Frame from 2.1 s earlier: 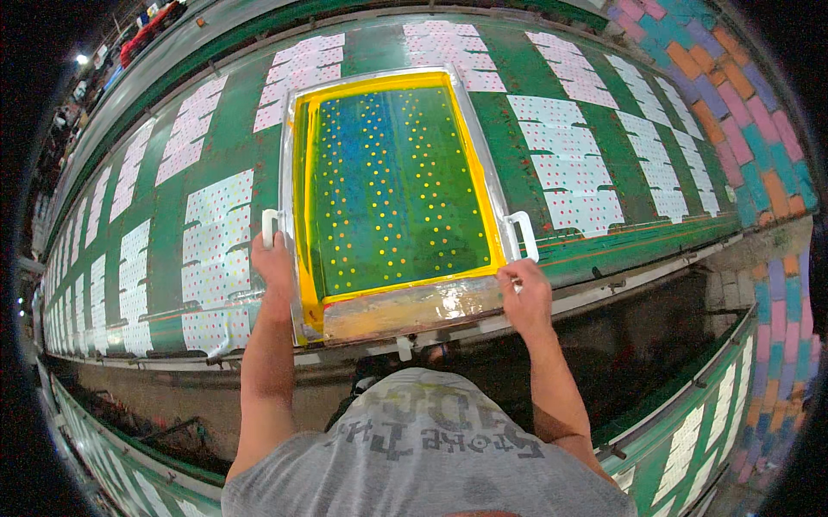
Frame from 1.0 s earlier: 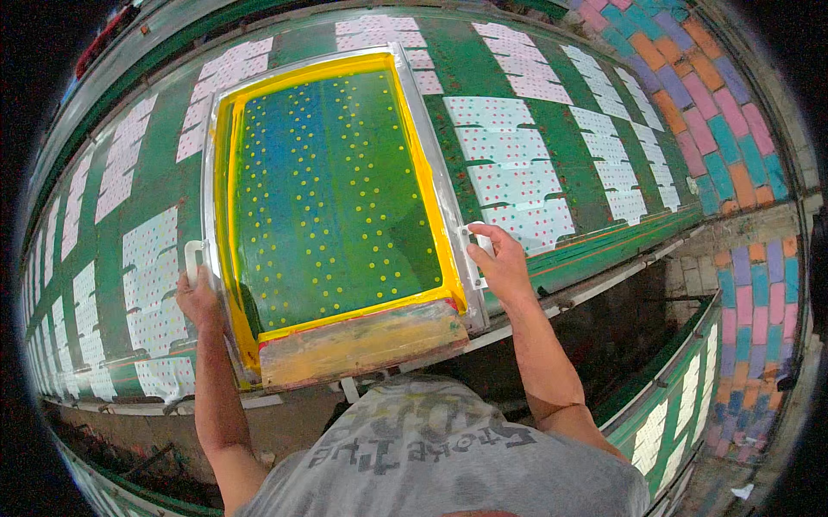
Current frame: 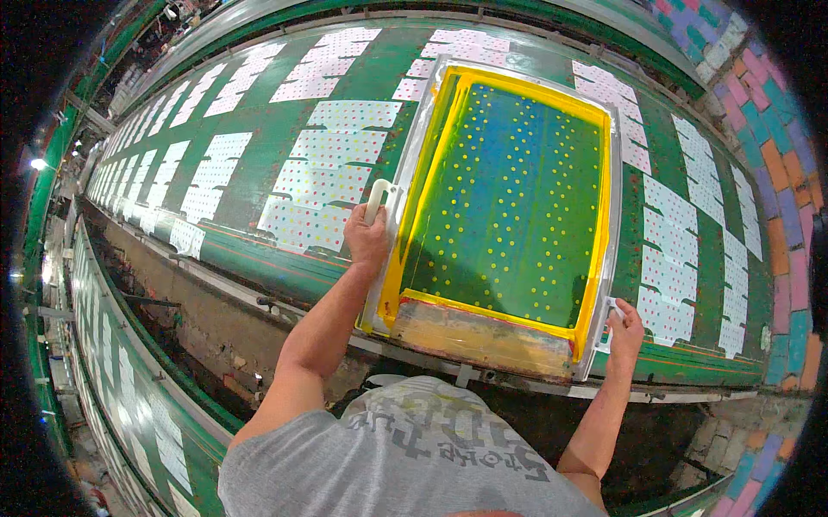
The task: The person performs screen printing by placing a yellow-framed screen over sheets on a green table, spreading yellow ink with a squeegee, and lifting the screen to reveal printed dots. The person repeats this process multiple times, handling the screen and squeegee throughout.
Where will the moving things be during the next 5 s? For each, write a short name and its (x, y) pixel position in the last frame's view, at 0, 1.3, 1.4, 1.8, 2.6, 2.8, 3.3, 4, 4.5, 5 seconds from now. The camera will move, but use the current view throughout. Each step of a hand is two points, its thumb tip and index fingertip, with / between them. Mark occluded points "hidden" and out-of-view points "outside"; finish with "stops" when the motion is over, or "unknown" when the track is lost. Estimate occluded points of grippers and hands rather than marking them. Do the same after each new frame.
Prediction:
yellow-edged printing screen: (507, 207) (516, 229) (517, 228) (512, 229) (510, 225) (511, 216) (508, 214) (512, 223) stops
wooden squeegee: (484, 341) (505, 333) (515, 324) (504, 349) (531, 210) (536, 149) (538, 113) (533, 198) (520, 304) (493, 336)
left hand: (382, 207)/(376, 208) (414, 185)/(409, 179) (415, 184)/(411, 180) (418, 185)/(415, 181) (407, 190)/(405, 187) (404, 193)/(401, 190) (400, 197)/(398, 194) (405, 187)/(399, 186) (410, 181)/(403, 185) (399, 180)/(397, 180)
right hand: (610, 313)/(615, 302) (511, 340)/(501, 319) (515, 331)/(504, 314) (511, 355)/(498, 336) (533, 215)/(521, 195) (536, 149)/(528, 138) (546, 112)/(534, 103) (541, 196)/(527, 188) (518, 311)/(504, 296) (497, 364)/(488, 341)

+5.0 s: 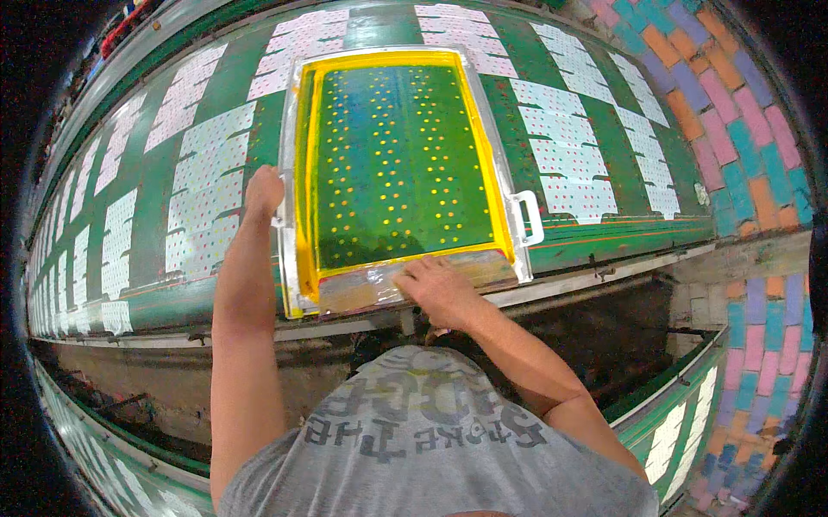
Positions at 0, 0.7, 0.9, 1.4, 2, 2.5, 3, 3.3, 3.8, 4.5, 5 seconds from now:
yellow-edged printing screen: (399, 168) (400, 168) (401, 165) (442, 143) (555, 151) (575, 158) (548, 165) (557, 161) (567, 164) (563, 162) (556, 155)
wooden squeegee: (417, 280) (410, 299) (410, 299) (410, 299) (410, 299) (410, 299) (542, 277) (566, 257) (591, 256) (562, 163) (532, 83)
left hand: (274, 172)/(273, 173) (263, 165)/(259, 185) (260, 168)/(261, 186) (283, 144)/(285, 156) (438, 129)/(433, 143) (473, 135)/(464, 150) (473, 143)/(455, 155) (485, 145)/(464, 153) (497, 145)/(475, 147) (494, 148)/(474, 156) (495, 152)/(476, 160)
right hand: (425, 301)/(404, 281) (522, 235)/(525, 214) (520, 232)/(520, 216) (557, 212)/(557, 194) (626, 214)/(625, 206) (637, 218)/(636, 210) (613, 271)/(610, 254) (620, 252)/(612, 239) (615, 255)/(600, 243) (582, 163)/(570, 152) (545, 84)/(533, 74)

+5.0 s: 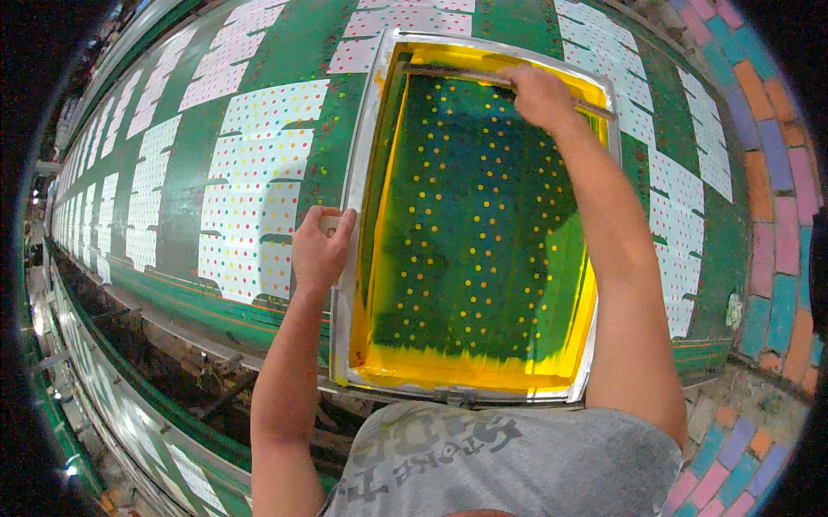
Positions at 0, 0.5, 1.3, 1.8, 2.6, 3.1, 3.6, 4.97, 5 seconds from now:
yellow-edged printing screen: (479, 217) (479, 217) (491, 234) (492, 220) (501, 236) (515, 238) (624, 249) (655, 265) (657, 264)
wooden squeegee: (511, 85) (515, 77) (492, 320) (471, 377) (478, 388) (478, 388) (478, 388) (630, 361) (632, 361)
left hand: (352, 211)/(335, 215) (351, 212)/(333, 216) (351, 197)/(337, 186) (349, 192)/(330, 180) (335, 191)/(312, 192) (320, 187)/(313, 190) (460, 186)/(444, 189) (597, 242)/(573, 231) (597, 242)/(573, 230)
right hand: (520, 90)/(504, 72) (526, 82)/(509, 71) (505, 327)/(484, 312) (480, 389)/(464, 374) (587, 340)/(604, 317) (603, 357)/(617, 332) (671, 331)/(679, 316) (659, 384)/(660, 373) (662, 384)/(662, 372)

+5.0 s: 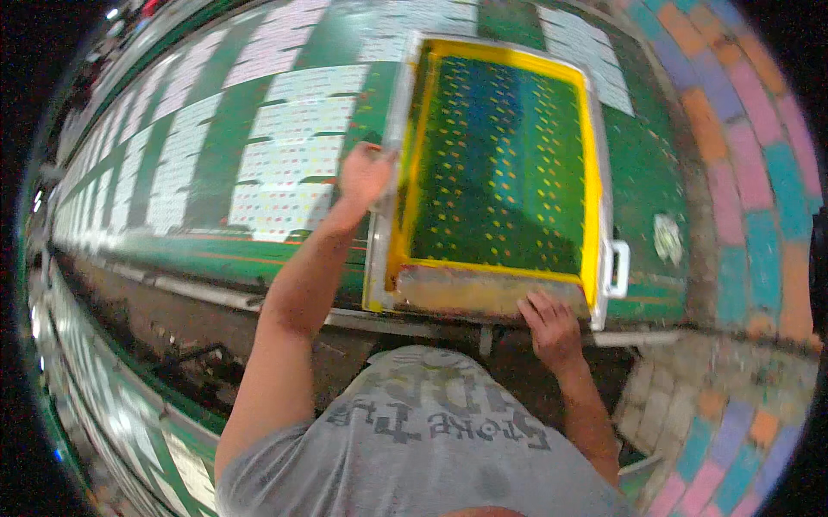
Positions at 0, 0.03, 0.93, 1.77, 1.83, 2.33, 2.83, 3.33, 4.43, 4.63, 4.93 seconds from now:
yellow-edged printing screen: (498, 174) (500, 173) (505, 179) (499, 172) (500, 171) (496, 157) (492, 165) (499, 180) (490, 135) stops
wooden squeegee: (492, 295) (492, 293) (498, 297) (511, 114) (512, 107) (513, 51) (514, 74) (511, 190) (462, 303) (436, 294) (436, 294)
left hand: (394, 152)/(376, 150) (394, 152)/(376, 150) (406, 148)/(387, 144) (373, 142)/(371, 159) (374, 145)/(373, 162) (377, 146)/(370, 162) (372, 143)/(368, 160) (369, 136)/(359, 139) (170, 334)/(170, 325) (168, 366)/(168, 360) (176, 397)/(177, 393)
right hand: (527, 317)/(517, 297) (531, 317)/(519, 296) (540, 306)/(520, 286) (523, 123)/(509, 111) (521, 112)/(509, 102) (528, 56)/(512, 45) (528, 79)/(510, 71) (534, 193)/(511, 180) (470, 304)/(445, 286) (388, 300)/(360, 296) (308, 289)/(295, 293)

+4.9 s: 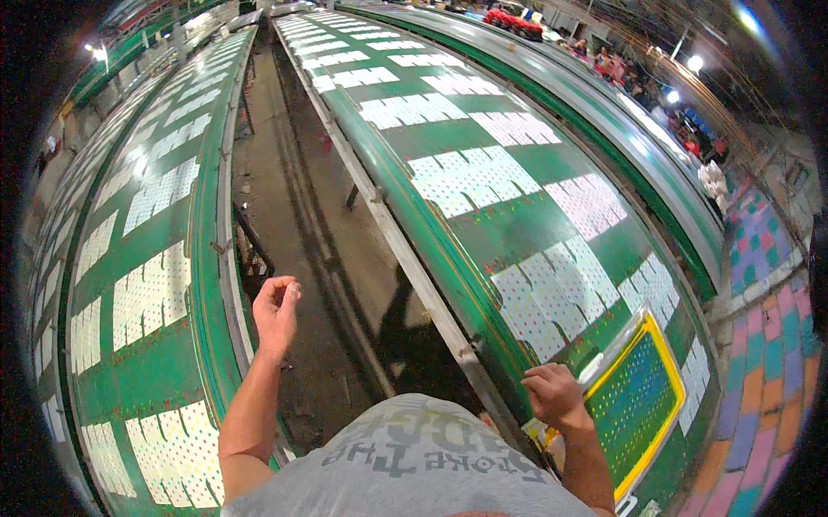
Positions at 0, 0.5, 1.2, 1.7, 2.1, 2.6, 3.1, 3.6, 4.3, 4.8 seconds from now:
left hand: (293, 284)/(293, 281) (279, 256)/(280, 250) (245, 180)/(246, 178) (302, 109)/(302, 108) (317, 92)/(317, 92) (343, 100)/(348, 93) (372, 97)/(379, 86) (371, 101)/(379, 92) stops
right hand: (532, 388)/(526, 383) (470, 304)/(477, 298) (357, 178)/(361, 173) (345, 157)/(338, 146) (343, 122)/(344, 118) (350, 125)/(357, 127) (346, 148)/(351, 153) (443, 121)/(444, 125) (475, 126)/(477, 129) (466, 121)/(468, 124)

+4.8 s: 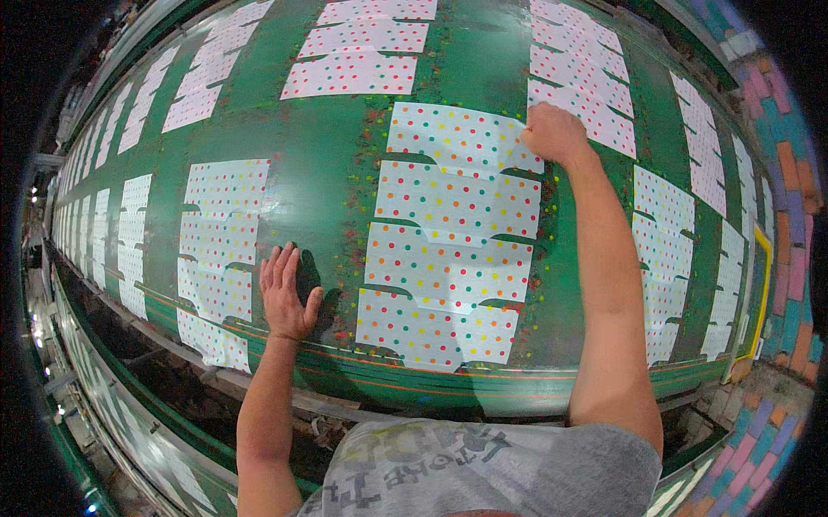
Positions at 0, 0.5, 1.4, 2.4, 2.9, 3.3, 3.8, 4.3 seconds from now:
white polka-dot fabric piece: (466, 138) (336, 302) (428, 415) (432, 390) stops
white polka-dot fabric piece: (664, 195) (664, 195) (664, 195) (664, 195) (664, 195) (664, 195) (664, 195) (643, 192)
left hand: (320, 286)/(294, 248) (329, 293)/(305, 264) (369, 384)/(368, 361) (386, 371)/(380, 359) (545, 361)/(561, 344) (576, 318)/(590, 299) (565, 298)/(563, 275) (569, 305)/(561, 279)
right hand: (528, 131)/(531, 130) (365, 376)/(369, 369) (505, 420)/(506, 416) (549, 396)/(560, 385) (562, 421)/(572, 412) (634, 384)/(642, 379) (694, 268)/(698, 268) (687, 192)/(687, 191)

